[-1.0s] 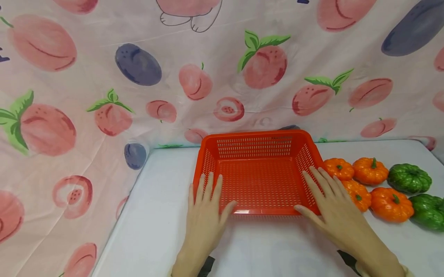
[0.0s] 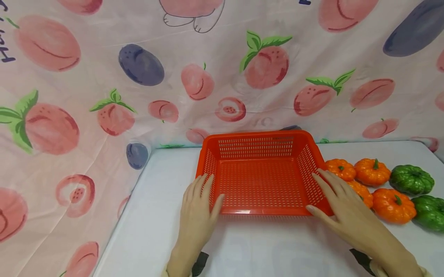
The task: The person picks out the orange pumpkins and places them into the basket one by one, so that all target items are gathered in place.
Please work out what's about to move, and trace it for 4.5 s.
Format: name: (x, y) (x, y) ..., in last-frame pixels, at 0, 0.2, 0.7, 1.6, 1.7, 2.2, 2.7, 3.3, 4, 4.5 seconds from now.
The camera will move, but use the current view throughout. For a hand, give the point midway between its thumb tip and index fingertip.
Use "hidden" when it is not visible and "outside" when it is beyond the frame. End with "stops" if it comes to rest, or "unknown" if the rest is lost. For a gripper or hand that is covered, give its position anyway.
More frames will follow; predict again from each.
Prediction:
small orange pumpkin: (361, 194) (361, 194) (361, 194) (361, 194) (361, 194) (361, 194) (361, 194) (361, 194) (361, 194) (350, 196)
left hand: (219, 185) (217, 184) (215, 183) (209, 182) (209, 182) (206, 180) (202, 176) stops
right hand: (309, 189) (311, 191) (318, 192) (328, 187) (328, 186) (331, 183) (333, 181) (338, 181) (339, 187) (339, 193)

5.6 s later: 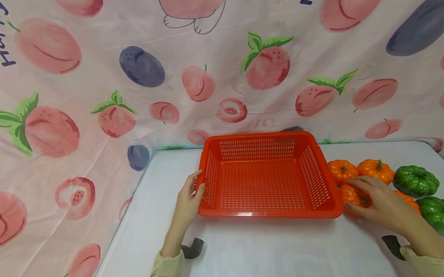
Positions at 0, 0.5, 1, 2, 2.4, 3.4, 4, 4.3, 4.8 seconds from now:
small orange pumpkin: (354, 198) (354, 195) (355, 188) (355, 176) (354, 174) (342, 166) (334, 165) (330, 163) (318, 162)
right hand: (343, 195) (344, 192) (343, 186) (341, 175) (341, 173) (330, 166) (322, 165) (318, 163) (307, 161)

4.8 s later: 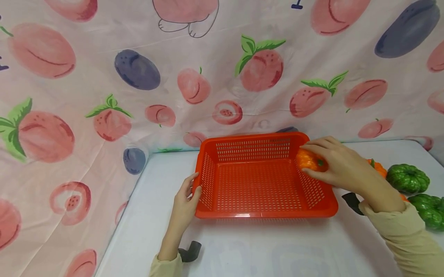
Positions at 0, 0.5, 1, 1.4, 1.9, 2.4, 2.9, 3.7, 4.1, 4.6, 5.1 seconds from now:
small orange pumpkin: (312, 161) (302, 159) (292, 158) (287, 158) (279, 158) (275, 160) (274, 160) (271, 164) (270, 166) stops
right hand: (302, 161) (292, 161) (284, 159) (279, 158) (271, 158) (267, 160) (266, 160) (263, 161) stops

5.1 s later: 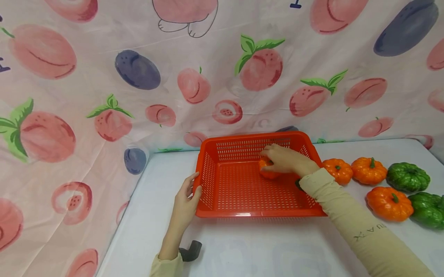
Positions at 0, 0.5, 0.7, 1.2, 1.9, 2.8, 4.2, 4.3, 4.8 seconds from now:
right hand: (261, 162) (263, 161) (264, 160) (268, 157) (279, 156) (293, 155) (316, 155) (317, 155) (324, 158)

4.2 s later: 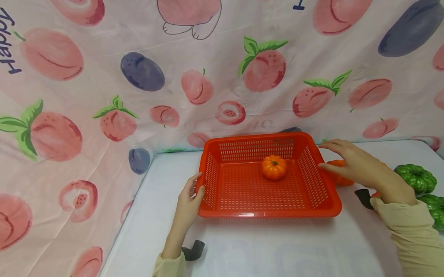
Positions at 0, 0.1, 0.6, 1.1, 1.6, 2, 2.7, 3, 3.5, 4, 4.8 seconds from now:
small orange pumpkin: (340, 173) (340, 173) (340, 173) (340, 173) (340, 173) (340, 173) (340, 172) (340, 171) (340, 171) (340, 170) (340, 163)
right hand: (319, 156) (320, 156) (328, 159) (331, 161) (330, 161) (331, 163) (331, 167) (330, 167) (331, 166) (332, 165) (331, 159)

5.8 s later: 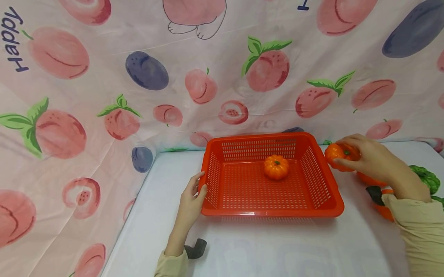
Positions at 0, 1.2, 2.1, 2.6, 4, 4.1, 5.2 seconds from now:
small orange pumpkin: (342, 156) (335, 151) (321, 150) (313, 150) (291, 149) (290, 149) (271, 150)
right hand: (334, 154) (325, 149) (314, 149) (307, 149) (287, 150) (286, 150) (267, 152)

